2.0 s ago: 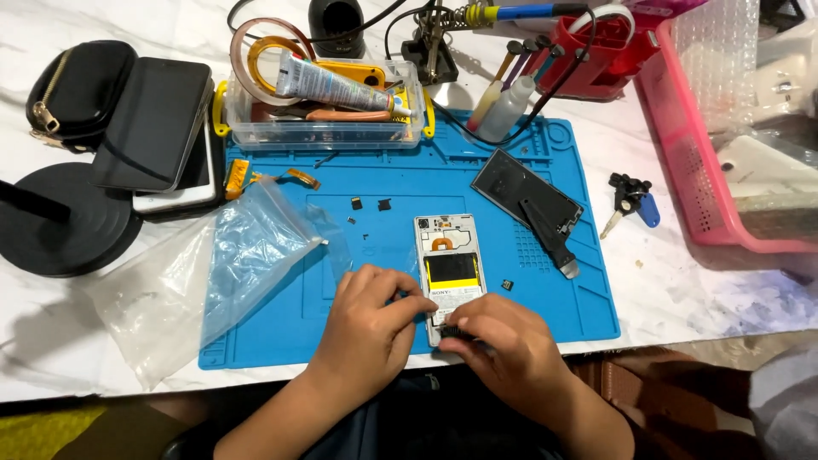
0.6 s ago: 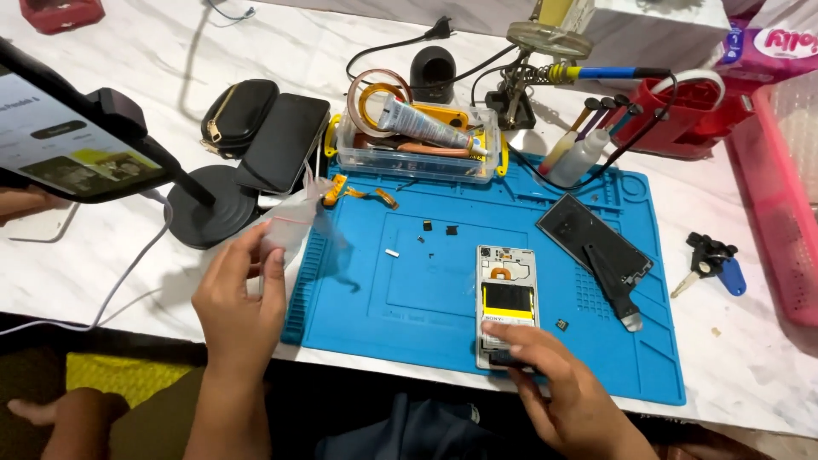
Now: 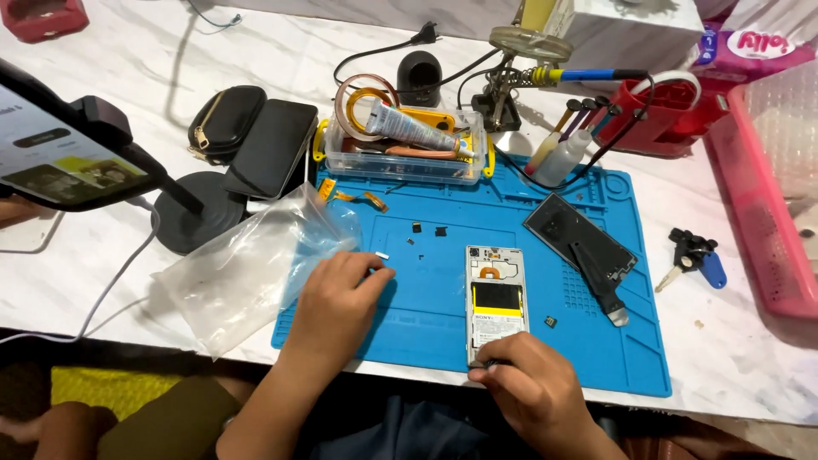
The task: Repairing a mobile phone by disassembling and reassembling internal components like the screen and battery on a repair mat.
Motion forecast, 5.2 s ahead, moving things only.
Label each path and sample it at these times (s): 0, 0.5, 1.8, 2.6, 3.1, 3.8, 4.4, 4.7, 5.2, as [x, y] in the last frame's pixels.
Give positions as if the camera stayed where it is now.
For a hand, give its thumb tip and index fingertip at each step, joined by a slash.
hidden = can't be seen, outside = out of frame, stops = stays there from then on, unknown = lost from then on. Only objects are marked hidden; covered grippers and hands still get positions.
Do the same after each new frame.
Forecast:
white smartphone with open back: [496, 304] [502, 304] [503, 304] [504, 304] [502, 288] [479, 289] [481, 308] stops
dark precision screwdriver: [483, 364] hidden [499, 359] [547, 246] [556, 288] stops
small white phone side button: [381, 256] hidden hidden hidden hidden [427, 278] hidden hidden hidden
left hand: [378, 283]/[386, 270] [381, 281]/[391, 256] [383, 287]/[393, 269] [388, 291]/[396, 275] [390, 294]/[400, 278] [412, 305]/[422, 285] [421, 313]/[423, 286] stops
right hand: [473, 376]/[494, 371] [484, 381]/[494, 371] [484, 371]/[512, 367] [552, 271]/[553, 237] [460, 344]/[461, 302] [489, 343]/[507, 285] [505, 337]/[530, 292] [504, 339]/[524, 299] [504, 338]/[512, 311]

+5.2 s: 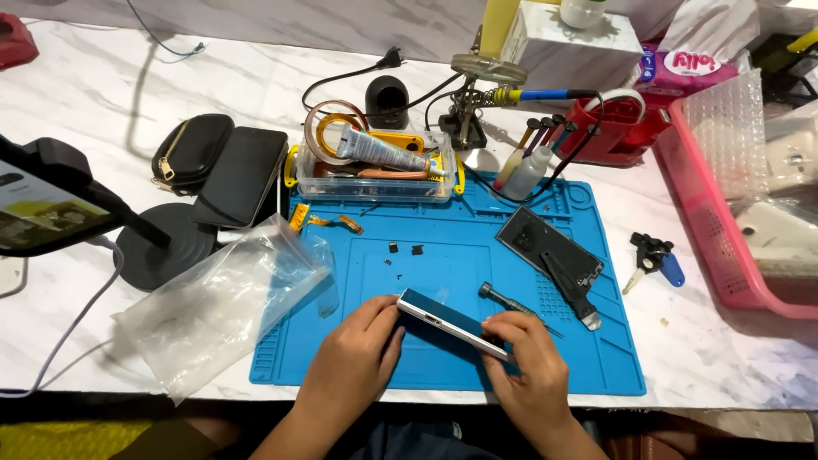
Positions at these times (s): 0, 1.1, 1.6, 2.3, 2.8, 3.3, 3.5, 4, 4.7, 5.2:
white smartphone with open back: [454, 326] [476, 319] [471, 328] [475, 335] [485, 332] [487, 325] [487, 323] [477, 330] [486, 327] [498, 334]
small white phone side button: hidden hidden hidden hidden hidden hidden hidden hidden [429, 319] [396, 306]
left hand: [398, 333]/[402, 308] [439, 355]/[435, 290] [470, 350]/[435, 279] [478, 358]/[446, 285] [449, 335]/[444, 298] [439, 328]/[437, 300] [436, 324]/[435, 300] [429, 325]/[428, 306] [429, 330]/[427, 315] [463, 356]/[466, 332]
right hand: [482, 352]/[487, 325] [500, 327]/[495, 294] [487, 331]/[464, 309] [484, 342]/[460, 311] [501, 345]/[493, 306] [504, 344]/[509, 302] [504, 345]/[517, 303] [493, 354]/[522, 323] [507, 344]/[515, 307] [518, 332]/[502, 307]

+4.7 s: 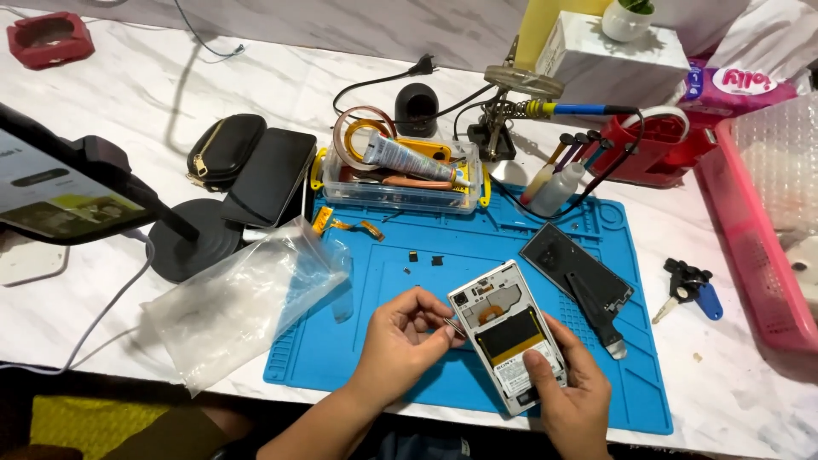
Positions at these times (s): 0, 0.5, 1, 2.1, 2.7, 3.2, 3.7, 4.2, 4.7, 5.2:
white smartphone with open back: [509, 337] [520, 345] [524, 344] [507, 348] [505, 349] [505, 351] [569, 318] [557, 322] [536, 333] [533, 358]
small white phone side button: [450, 323] [418, 307] [418, 307] [418, 307] [418, 307] [418, 307] [418, 307] [445, 317] [478, 328] [499, 335]
left hand: [450, 335]/[449, 319] [484, 366]/[489, 342] [485, 357]/[481, 336] [452, 347]/[452, 326] [454, 349]/[444, 320] [470, 358]/[460, 341] [399, 305]/[412, 292] [411, 306]/[422, 299] [464, 336]/[472, 330] [490, 345]/[500, 344]
right hand: [530, 357]/[540, 319] [542, 344]/[526, 317] [544, 346]/[533, 313] [533, 353]/[526, 319] [527, 357]/[520, 322] [531, 357]/[525, 327] [590, 329]/[580, 302] [592, 330]/[567, 303] [547, 364]/[554, 357] [531, 376]/[536, 359]

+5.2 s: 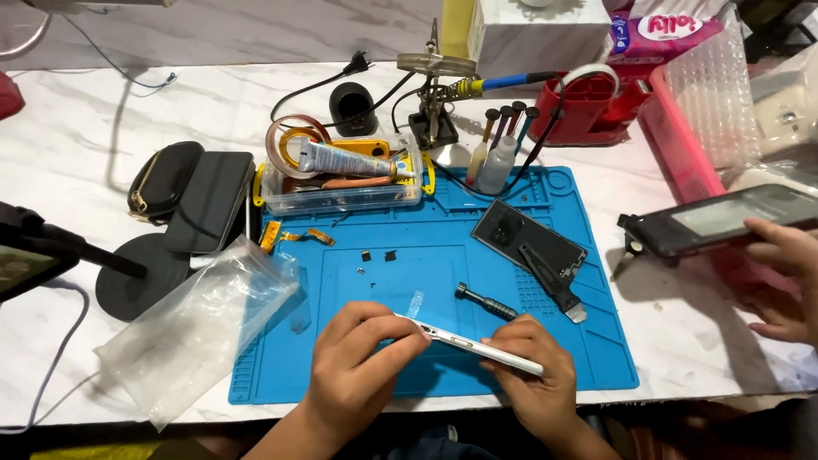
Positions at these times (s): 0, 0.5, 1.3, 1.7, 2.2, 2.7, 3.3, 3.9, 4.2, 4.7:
left hand: [419, 342]/[425, 340] [404, 342]/[414, 332] [399, 353]/[410, 342] [398, 350]/[417, 339] [397, 347]/[416, 335] [408, 355]/[431, 342] [412, 344]/[421, 346] [412, 356]/[430, 348] [412, 346]/[431, 338] [422, 340]/[430, 333]

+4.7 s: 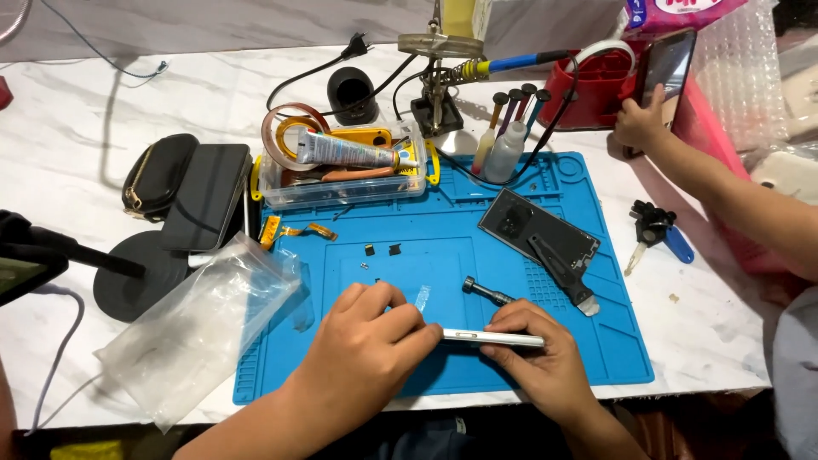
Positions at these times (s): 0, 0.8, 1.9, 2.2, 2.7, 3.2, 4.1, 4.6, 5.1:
white smartphone with open back: [476, 337] [471, 337] [474, 333] [476, 329] [476, 330] [466, 321] [466, 369] [461, 363] [457, 313]
left hand: [427, 335]/[435, 329] [421, 341]/[430, 335] [422, 339]/[443, 328] [430, 333]/[443, 324] [428, 331]/[436, 322] [405, 318]/[426, 294] [412, 385]/[414, 379] [402, 372]/[402, 363] [393, 300]/[395, 292]
right hand: [481, 349]/[486, 341] [480, 350]/[485, 341] [482, 349]/[488, 339] [483, 345]/[489, 332] [482, 342]/[490, 316] [511, 336]/[516, 284] [512, 320]/[494, 315] [434, 308]/[432, 308] [450, 268]/[439, 260]

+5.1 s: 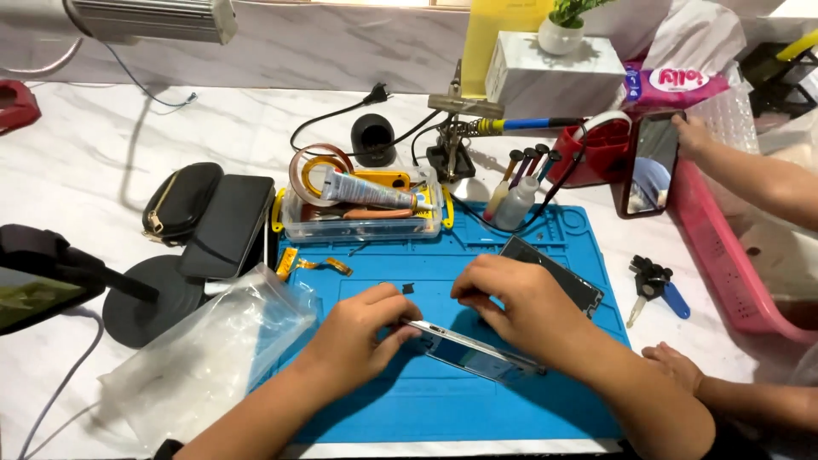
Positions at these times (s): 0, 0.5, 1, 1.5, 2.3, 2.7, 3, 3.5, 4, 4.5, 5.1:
white smartphone with open back: [473, 350] [444, 325] [441, 328] [453, 329] [449, 326] [440, 331] [440, 326] [449, 328] [438, 332] [436, 330] [430, 326]
left hand: [411, 334]/[415, 327] [416, 333]/[415, 321] [420, 336]/[422, 328] [417, 338]/[418, 332] [418, 341]/[424, 328] [422, 339]/[431, 327] [419, 333]/[426, 330] [419, 338]/[427, 323] [416, 340]/[422, 320] [414, 341]/[425, 303] [412, 340]/[421, 306]
right hand: [468, 306]/[458, 298] [457, 330]/[446, 324] [449, 336]/[437, 317] [448, 333]/[437, 300] [452, 335]/[445, 310] [454, 339]/[446, 330] [453, 335]/[442, 323] [452, 339]/[446, 323] [454, 324]/[437, 317] [446, 328]/[441, 318] [440, 331]/[431, 324]

